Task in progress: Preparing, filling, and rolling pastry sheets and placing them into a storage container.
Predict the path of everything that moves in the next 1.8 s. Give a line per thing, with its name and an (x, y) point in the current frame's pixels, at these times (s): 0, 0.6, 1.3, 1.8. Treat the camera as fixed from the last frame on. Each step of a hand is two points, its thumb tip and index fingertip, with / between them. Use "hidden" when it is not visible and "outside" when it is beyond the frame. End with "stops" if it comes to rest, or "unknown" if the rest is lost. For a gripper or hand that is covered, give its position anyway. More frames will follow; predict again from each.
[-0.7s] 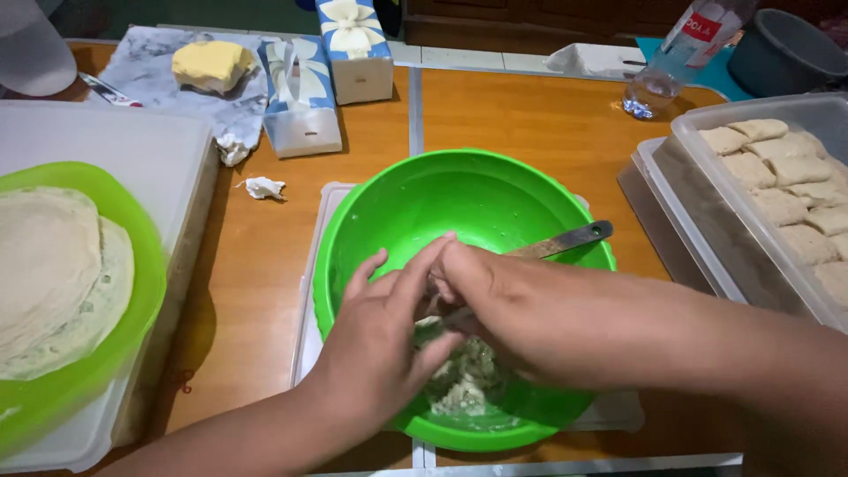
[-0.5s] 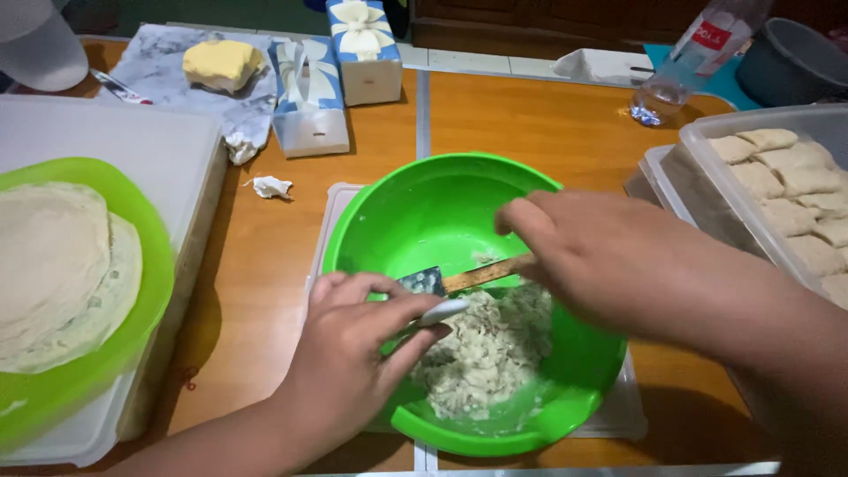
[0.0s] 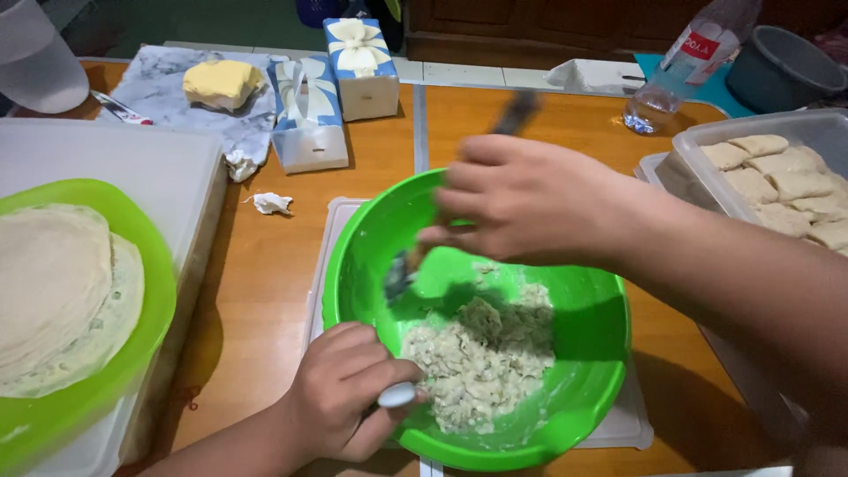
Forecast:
spatula with wooden handle and dark ends: (444, 219) (568, 209) (535, 344) (547, 301)
spoon with white handle: (395, 395) (392, 379) (385, 384) (379, 369)
green mixing bowl with filling: (474, 318) (467, 320) (467, 313) (461, 306)
left hand: (413, 400)/(412, 379) (400, 384)/(405, 367) (392, 380)/(403, 360) (404, 357)/(399, 349)
right hand: (455, 233)/(435, 231) (591, 214)/(564, 209) (573, 371)/(529, 348) (578, 302)/(524, 293)

